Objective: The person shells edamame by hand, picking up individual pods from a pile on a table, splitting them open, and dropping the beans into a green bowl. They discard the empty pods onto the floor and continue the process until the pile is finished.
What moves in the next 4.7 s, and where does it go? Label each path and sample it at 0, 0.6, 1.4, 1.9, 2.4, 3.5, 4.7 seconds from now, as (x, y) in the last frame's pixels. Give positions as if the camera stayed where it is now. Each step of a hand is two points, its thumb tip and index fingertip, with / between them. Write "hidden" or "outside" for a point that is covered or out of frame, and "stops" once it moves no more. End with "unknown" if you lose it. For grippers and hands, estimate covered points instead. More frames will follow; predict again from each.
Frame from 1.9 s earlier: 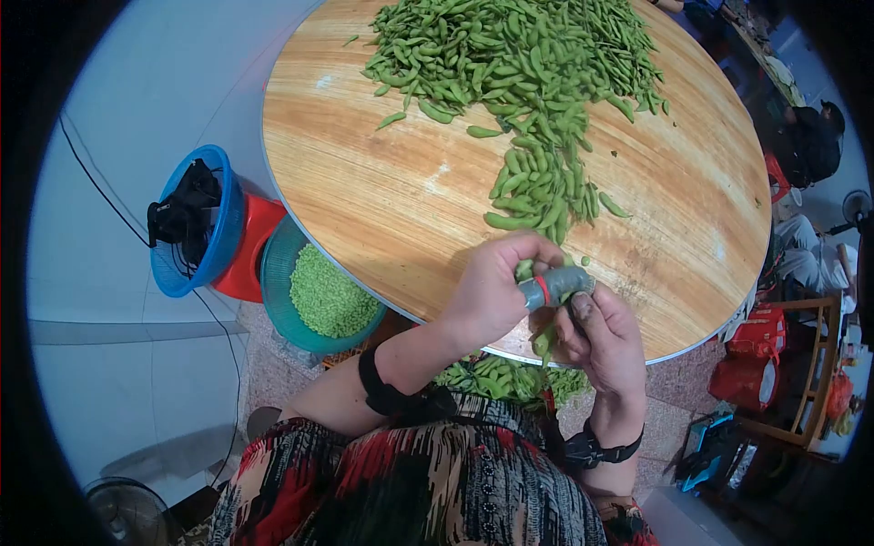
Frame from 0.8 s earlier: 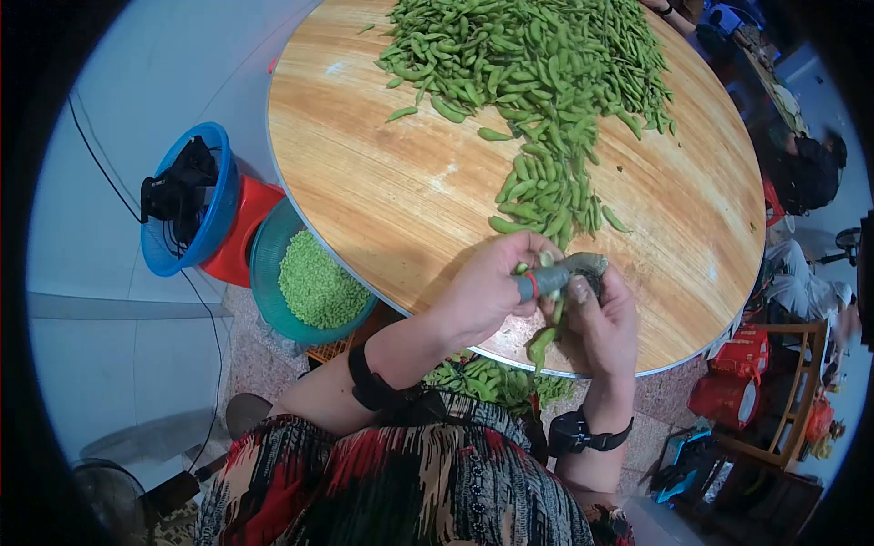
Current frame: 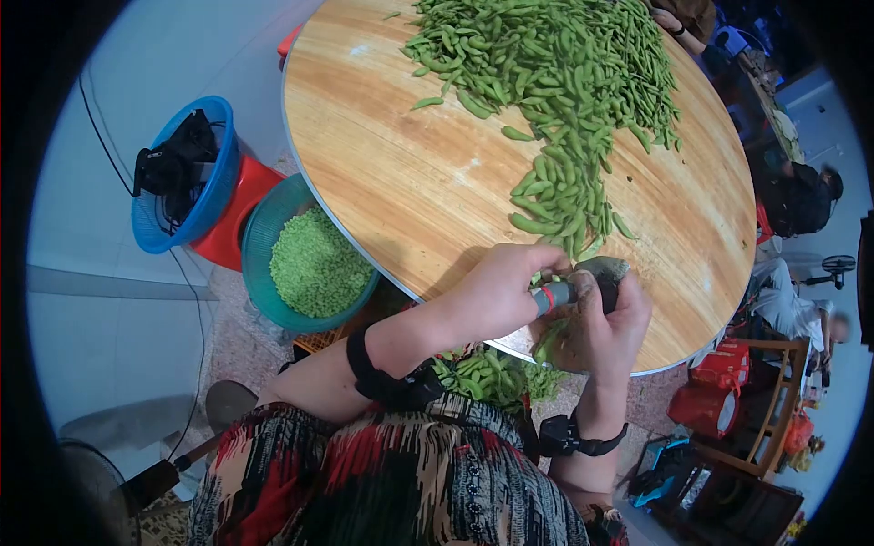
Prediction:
green edamame pod: hidden hidden (601, 322) (573, 296) hidden hidden hidden
left hand: (557, 294)/(563, 263) (509, 272)/(531, 251) (578, 332)/(595, 316) (558, 308)/(557, 307) (550, 307)/(558, 300) (591, 289)/(595, 282) (514, 241)/(542, 208)
right hand: (584, 277)/(586, 272) (601, 291)/(605, 280) (614, 326)/(612, 322) (613, 281)/(610, 265) (589, 359)/(592, 349) (606, 304)/(592, 312) (587, 328)/(578, 303)

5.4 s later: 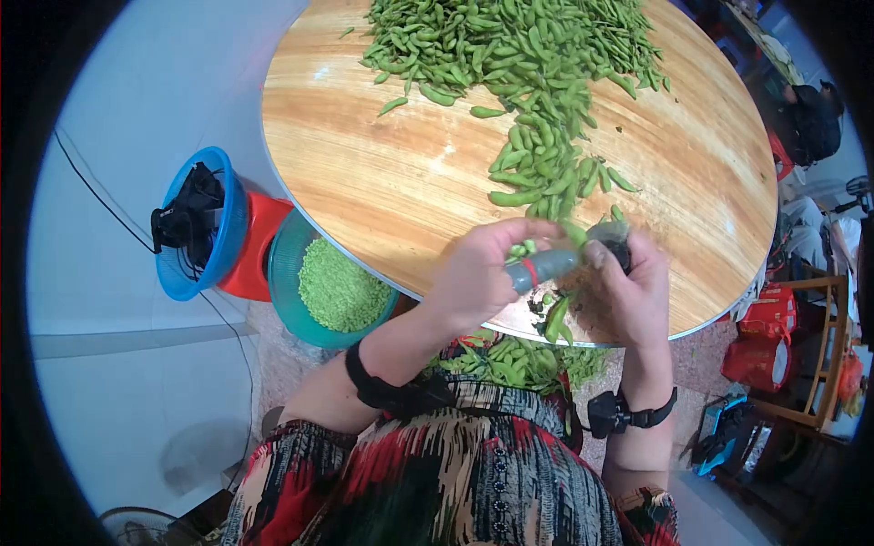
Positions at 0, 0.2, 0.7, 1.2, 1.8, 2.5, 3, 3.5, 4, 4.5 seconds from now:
green edamame pod: (575, 233) (574, 258) (570, 262) (575, 273) (581, 249) (604, 275) hidden hidden hidden hidden
green edamame pod: hidden hidden hidden hidden hidden hidden (601, 233) (601, 243) (580, 260) (588, 278)
handful of shelled beans: (520, 250) (530, 249) (526, 256) (533, 251) (540, 245) hidden hidden hidden hidden hidden
clump of pod scraps: (554, 317) (554, 317) (554, 317) (554, 317) (554, 317) (554, 317) (552, 345) hidden hidden hidden
left hand: (553, 266)/(560, 241) (565, 260)/(565, 247) (566, 260)/(558, 259) (564, 264)/(568, 262) (572, 268)/(575, 251) (583, 254)/(590, 241) (268, 232)/(259, 219) (381, 269)/(383, 248) (563, 280)/(565, 273) (576, 270)/(568, 265)
right hand: (589, 248)/(587, 244) (593, 259)/(583, 269) (590, 277)/(573, 290) (586, 278)/(566, 283) (598, 266)/(581, 273) (619, 232)/(610, 207) (558, 395)/(559, 378) (612, 256)/(611, 248) (611, 278)/(587, 298) (590, 286)/(579, 300)

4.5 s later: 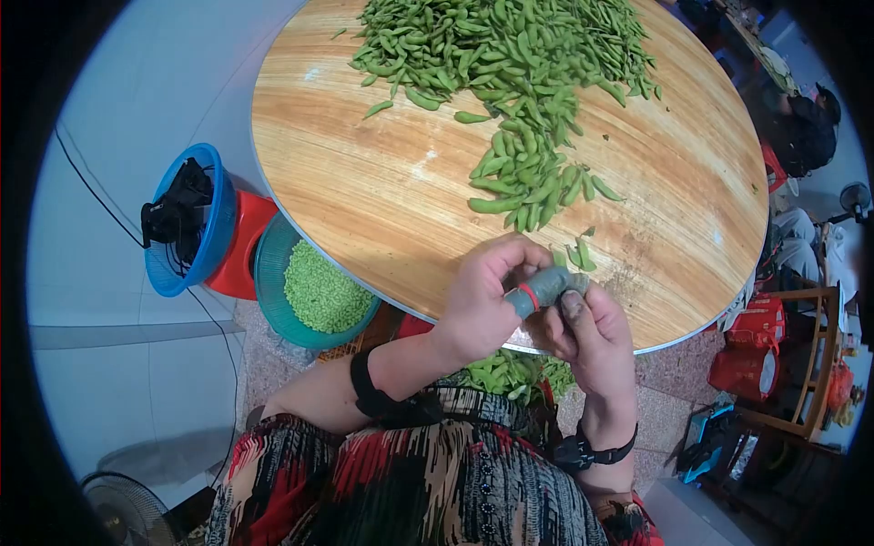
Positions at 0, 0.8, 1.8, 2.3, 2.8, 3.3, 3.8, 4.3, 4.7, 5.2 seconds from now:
green edamame pod: (563, 289) (537, 310) hidden hidden hidden hidden hidden hidden hidden hidden
green edamame pod: hidden hidden (578, 291) (548, 272) (549, 281) (551, 299) (545, 316) hidden hidden hidden
green edamame pod: hidden hidden hidden hidden hidden hidden hidden (534, 239) (534, 239) (542, 274)
handful of shelled beans: hidden hidden hidden hidden (519, 279) (502, 269) (485, 260) (469, 251) (475, 253) hidden
left hand: (552, 280)/(544, 274) (505, 325)/(545, 308) (559, 301)/(571, 282) (542, 285)/(543, 286) (558, 304)/(557, 280) (523, 321)/(555, 258) (507, 280)/(522, 263) (497, 264)/(503, 251) (507, 264)/(510, 250) (533, 267)/(543, 259)
right hand: (566, 296)/(554, 311) (582, 281)/(593, 272) (594, 290)/(583, 289) (565, 302)/(550, 314) (565, 299)/(554, 287) (559, 296)/(575, 263) (567, 286)/(565, 263) (549, 303)/(566, 291) (544, 266)/(564, 267) (560, 285)/(541, 294)

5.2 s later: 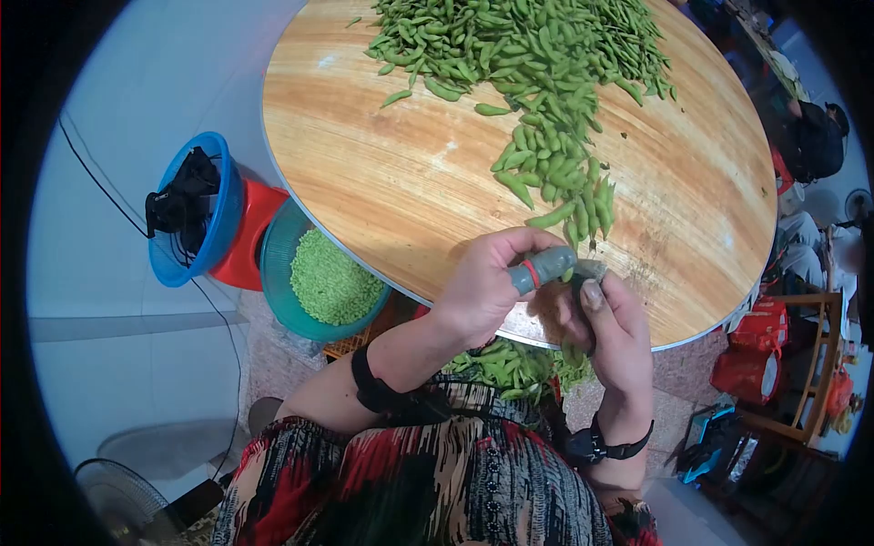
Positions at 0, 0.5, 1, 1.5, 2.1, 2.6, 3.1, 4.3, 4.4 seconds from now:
green edamame pod: (568, 270) (567, 305) (559, 280) hidden hidden hidden hidden hidden hidden
green edamame pod: hidden hidden hidden (579, 252) (568, 262) (572, 277) hidden hidden hidden
left hand: (559, 263)/(568, 255) (568, 292)/(570, 286) (538, 279)/(551, 265) (555, 290)/(575, 264) (562, 249)/(565, 247) (578, 283)/(578, 276) (528, 303)/(552, 295) (577, 260)/(578, 267) (596, 269)/(595, 267)
right hand: (585, 282)/(565, 291) (585, 298)/(566, 305) (574, 278)/(561, 286) (586, 270)/(590, 271) (596, 277)/(572, 295) (586, 283)/(572, 287) (583, 237)/(581, 217) (597, 291)/(576, 298) (601, 294)/(582, 296)

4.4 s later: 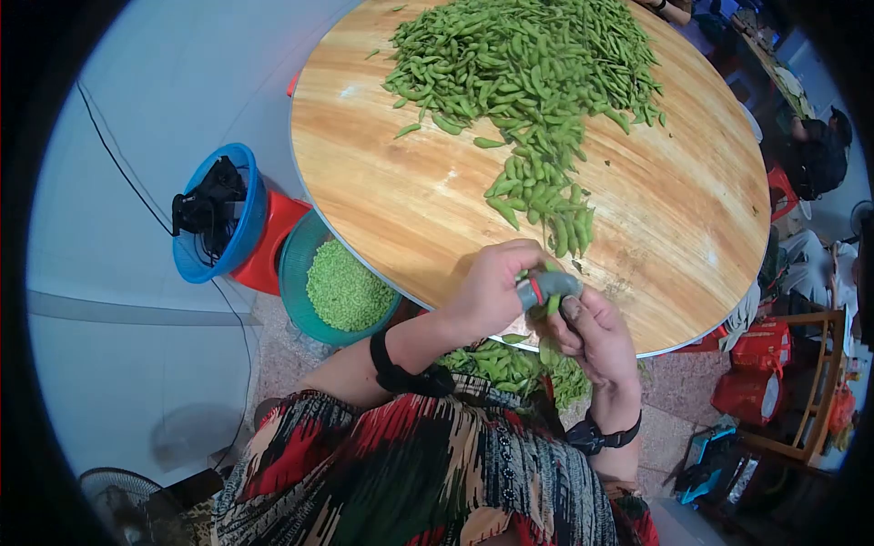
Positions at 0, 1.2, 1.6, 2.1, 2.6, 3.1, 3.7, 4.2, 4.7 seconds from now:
green edamame pod: (553, 293) (560, 258) (550, 295) hidden hidden hidden hidden hidden hidden
green edamame pod: hidden hidden hidden hidden (581, 267) (568, 269) (563, 285) (555, 273) (571, 289)
handful of shelled beans: hidden hidden hidden hidden hidden (535, 252) (530, 262) (526, 270) hidden
left hand: (559, 278)/(561, 277) (550, 267)/(566, 237) (559, 296)/(576, 273) (529, 262)/(533, 254) (568, 285)/(579, 259) (562, 260)/(570, 253) (554, 272)/(562, 268) (555, 285)/(565, 262) (548, 300)/(578, 276)
right hand: (567, 300)/(551, 302) (581, 252)/(576, 256) (581, 269)/(576, 266) (590, 313)/(583, 322) (587, 268)/(592, 269) (592, 281)/(575, 304) (575, 289)/(561, 298) (572, 289)/(563, 289) (581, 276)/(581, 258)

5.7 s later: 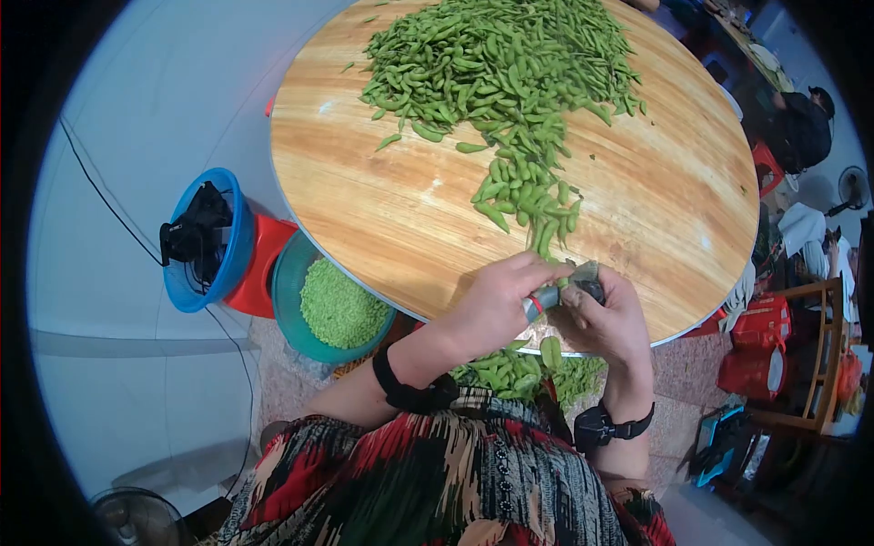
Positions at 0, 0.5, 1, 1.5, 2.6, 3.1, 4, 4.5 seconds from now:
green edamame pod: hidden hidden hidden hidden (548, 236) (548, 236) (548, 236) (537, 269)
handful of shelled beans: hidden (506, 272) (525, 277) (528, 275) (290, 280) hidden hidden hidden
left hand: (554, 290)/(569, 269) (540, 274)/(544, 273) (557, 294)/(558, 279) (550, 286)/(561, 248) (301, 275)/(296, 262) (506, 308)/(534, 278) (540, 351)/(550, 341) (543, 276)/(553, 264)
right hand: (567, 292)/(566, 288) (567, 293)/(552, 313) (561, 294)/(550, 301) (585, 266)/(582, 256) (557, 283)/(565, 271) (558, 297)/(560, 295) (559, 254)/(576, 257) (573, 276)/(560, 283)

